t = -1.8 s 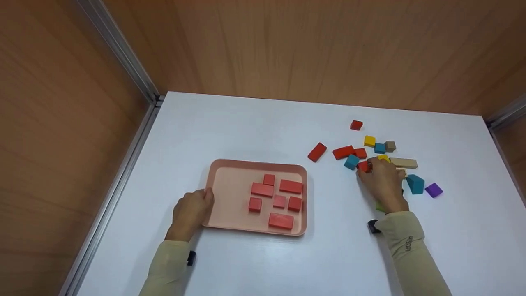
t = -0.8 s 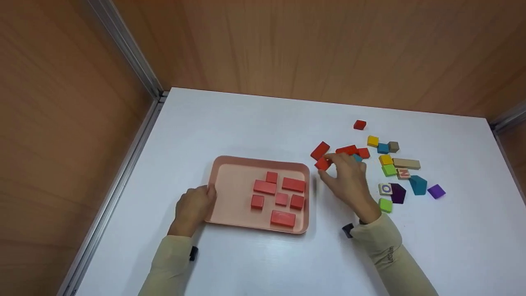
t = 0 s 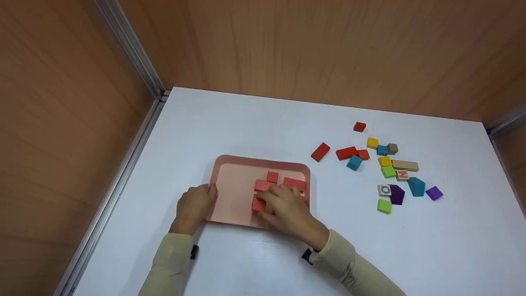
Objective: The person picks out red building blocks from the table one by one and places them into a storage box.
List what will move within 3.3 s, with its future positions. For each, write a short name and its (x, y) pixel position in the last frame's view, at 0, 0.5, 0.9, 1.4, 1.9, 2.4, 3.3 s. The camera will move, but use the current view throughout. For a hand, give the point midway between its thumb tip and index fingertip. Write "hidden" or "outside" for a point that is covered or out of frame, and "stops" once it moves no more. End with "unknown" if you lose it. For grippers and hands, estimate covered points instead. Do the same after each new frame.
small red cube: (258, 206) (255, 215) stops
right hand: (254, 205) (249, 217) (248, 218) (254, 207) (290, 167) (330, 151) (341, 153)

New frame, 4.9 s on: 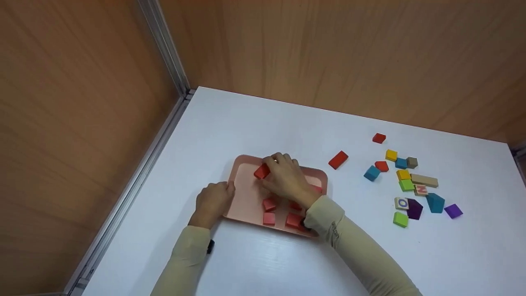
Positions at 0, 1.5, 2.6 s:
right hand: (257, 172) (276, 161) (334, 161)

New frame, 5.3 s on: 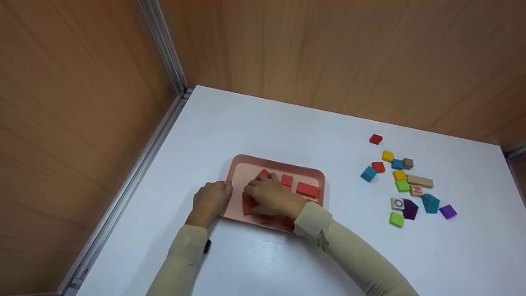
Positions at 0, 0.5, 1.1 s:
right hand: (244, 206) (254, 176) (333, 149)

